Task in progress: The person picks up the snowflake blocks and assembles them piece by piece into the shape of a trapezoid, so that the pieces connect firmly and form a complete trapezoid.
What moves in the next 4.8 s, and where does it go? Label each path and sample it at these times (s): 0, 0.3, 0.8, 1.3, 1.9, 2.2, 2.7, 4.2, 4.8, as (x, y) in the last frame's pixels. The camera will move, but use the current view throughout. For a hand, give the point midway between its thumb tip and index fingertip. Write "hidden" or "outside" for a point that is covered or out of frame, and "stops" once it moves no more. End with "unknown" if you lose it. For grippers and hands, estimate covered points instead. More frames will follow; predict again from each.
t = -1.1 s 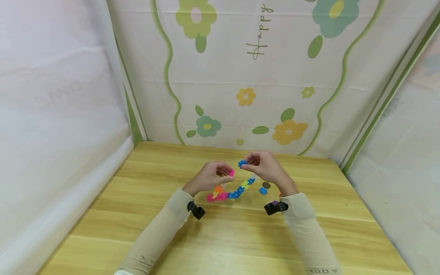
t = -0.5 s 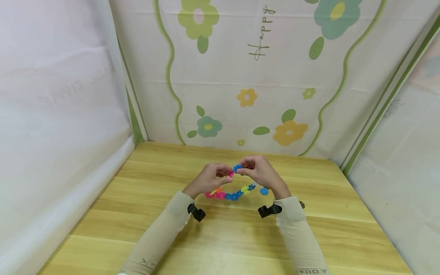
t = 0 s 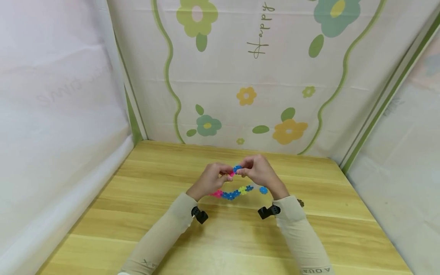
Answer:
multicolored snowflake block chain: (224, 195) (224, 195) (225, 195) (226, 196) (229, 191) stops
light blue snowflake block: (263, 190) (263, 190) (263, 190) (263, 190) (263, 190) (263, 190) (264, 190) (260, 167) (244, 162)
left hand: (235, 178) (235, 178) (234, 178) (235, 178) (237, 173) (235, 169) (233, 166) (234, 170) (236, 170)
right hand: (237, 173) (238, 173) (237, 172) (236, 171) (242, 170) (258, 169) (266, 187) (262, 172) (247, 166)

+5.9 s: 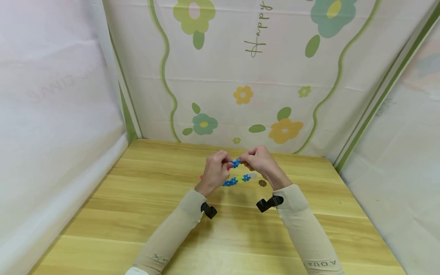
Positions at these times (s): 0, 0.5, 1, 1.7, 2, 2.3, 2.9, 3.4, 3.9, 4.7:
multicolored snowflake block chain: (225, 183) (224, 184) (221, 183) (223, 188) (223, 192) (226, 195) (226, 196) (224, 197) stops
blue snowflake block: (235, 164) (233, 163) (236, 160) (235, 167) (234, 170) (234, 171) (233, 172) (232, 173) stops
left hand: (230, 164) (228, 164) (234, 161) (236, 166) (238, 168) (239, 171) (240, 171) (237, 173) stops
right hand: (240, 162) (236, 161) (239, 159) (238, 164) (237, 167) (238, 169) (239, 169) (263, 173) (274, 201) (273, 204)

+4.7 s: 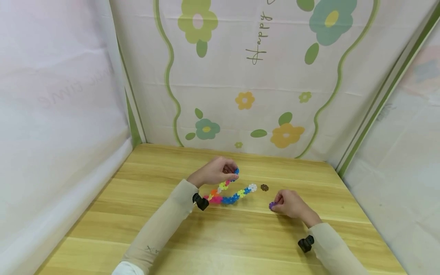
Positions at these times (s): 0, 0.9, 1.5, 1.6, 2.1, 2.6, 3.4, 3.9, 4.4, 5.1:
multicolored snowflake block chain: (223, 200) (224, 200) (224, 202) (223, 202) (226, 204) (230, 200) (239, 198) (240, 198) (239, 204) (238, 205)
purple snowflake block: (272, 205) (248, 170) (243, 173) (242, 173) (242, 171) (239, 165) (236, 160) stops
brown snowflake block: (265, 187) (265, 187) (265, 187) (265, 187) (265, 187) (265, 187) (266, 189) (270, 167) (252, 168) (241, 167)
left hand: (238, 177) (241, 182) (242, 183) (241, 182) (244, 171) (239, 165) (234, 159) stops
right hand: (275, 208) (253, 171) (247, 174) (246, 174) (245, 171) (263, 178) (268, 192) (273, 171) (254, 172) (241, 171)

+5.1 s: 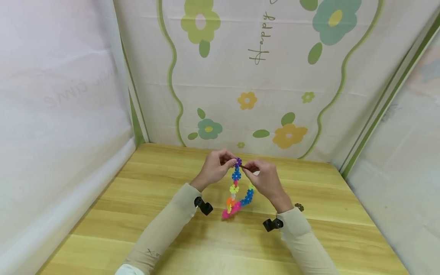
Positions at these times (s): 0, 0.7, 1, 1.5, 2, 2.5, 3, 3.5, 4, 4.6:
multicolored snowflake block chain: (240, 205) (245, 205) (246, 205) (235, 202) (233, 200) (235, 196) (240, 194) (239, 196) (239, 196) (256, 195)
purple snowflake block: (238, 162) (238, 165) (235, 164) (232, 163) (233, 166) (234, 167) (234, 165) (231, 164) (230, 164) (229, 167)
red snowflake block: (283, 200) (283, 200) (283, 200) (283, 200) (283, 198) (279, 193) (263, 174) (246, 171) stops
left hand: (236, 161) (238, 166) (242, 170) (241, 171) (240, 173) (240, 173) (241, 171) (239, 170) (239, 169) (243, 171)
right hand: (243, 171) (243, 172) (242, 173) (268, 185) (282, 203) (279, 194) (264, 175) (246, 171) (243, 169) (242, 167)

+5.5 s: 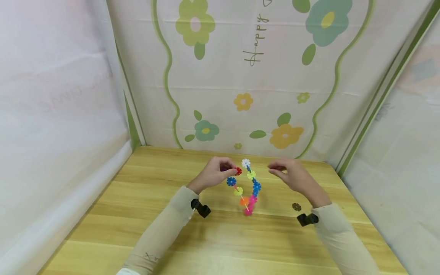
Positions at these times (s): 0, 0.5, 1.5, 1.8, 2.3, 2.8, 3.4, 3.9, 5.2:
multicolored snowflake block chain: (254, 197) (248, 197) (246, 195) (245, 195) (242, 197) (242, 200) (245, 204) stops
blue snowflake block: (232, 181) (229, 178) (227, 178) (226, 177) (224, 179) (224, 180) (226, 184) (224, 186) (214, 189)
red snowflake block: (238, 171) (237, 168) (235, 167) (234, 167) (232, 168) (232, 170) (234, 172) (229, 173) (216, 174)
brown snowflake block: (296, 206) (296, 206) (264, 189) (249, 177) (240, 169) (241, 172) (242, 174) (238, 174) (224, 174)
left hand: (237, 173) (236, 168) (233, 167) (232, 167) (230, 167) (230, 169) (232, 171) (232, 177) (225, 177)
right hand: (270, 172) (302, 203) (268, 193) (252, 181) (244, 171) (242, 172) (244, 173) (238, 172) (231, 176)

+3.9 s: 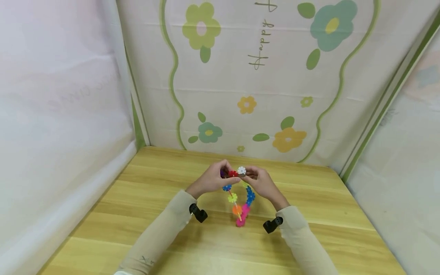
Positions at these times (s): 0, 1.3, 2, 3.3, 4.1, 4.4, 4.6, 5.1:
multicolored snowflake block chain: (247, 205) (246, 207) (246, 208) (247, 212) (251, 209) (244, 200) (239, 193) (241, 193)
blue snowflake block: (227, 187) (217, 191) (215, 193) (220, 197) (222, 196) (221, 193) (222, 194) (227, 199)
light blue snowflake block: hidden (212, 188) (208, 190) (214, 195) (217, 194) (215, 192) (216, 193) (221, 199)
purple snowflake block: (223, 173) hidden hidden hidden hidden (210, 193) (210, 194) (215, 199)
red snowflake block: (232, 174) (219, 175) (216, 177) (218, 181) (220, 178) (217, 178) (219, 181) (223, 188)
brown snowflake block: (241, 176) (227, 175) (223, 178) (224, 181) (226, 180) (222, 177) hidden hidden
left hand: (235, 178) (228, 178) (227, 182) (228, 185) (231, 183) (227, 181) (226, 180) (227, 187)
right hand: (241, 174) (234, 178) (230, 182) (230, 182) (233, 181) (245, 180) (249, 188) (252, 186)

